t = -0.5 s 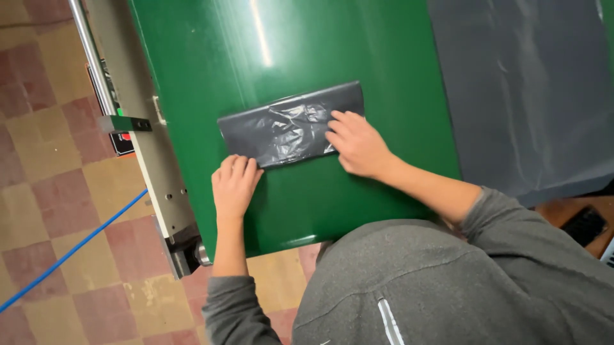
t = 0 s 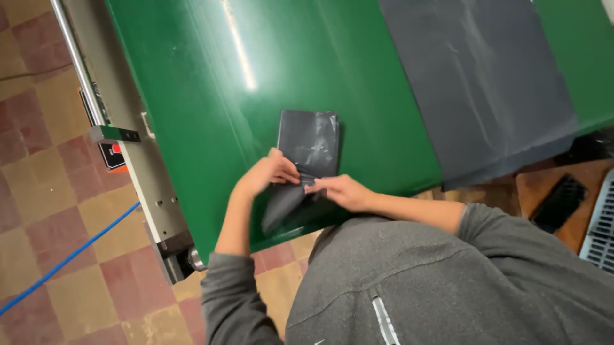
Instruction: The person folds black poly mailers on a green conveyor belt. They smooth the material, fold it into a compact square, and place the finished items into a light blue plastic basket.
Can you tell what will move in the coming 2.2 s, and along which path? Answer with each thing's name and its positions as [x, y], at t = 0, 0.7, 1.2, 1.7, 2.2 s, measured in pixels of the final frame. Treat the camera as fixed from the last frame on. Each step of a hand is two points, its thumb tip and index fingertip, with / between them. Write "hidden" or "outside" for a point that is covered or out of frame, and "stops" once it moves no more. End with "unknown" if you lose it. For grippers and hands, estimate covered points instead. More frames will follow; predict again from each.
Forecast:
black poly mailer: [303, 165] [331, 124] [376, 164] stops
black poly mailer: [482, 84] [482, 84] [512, 67] [529, 75] [498, 72]
left hand: [287, 160]/[293, 176] [367, 136]/[347, 121] [543, 169]/[559, 160] [506, 54]/[499, 53] [480, 34]/[463, 26]
right hand: [322, 193]/[309, 189] [442, 193]/[433, 194] [557, 174]/[559, 157] outside outside

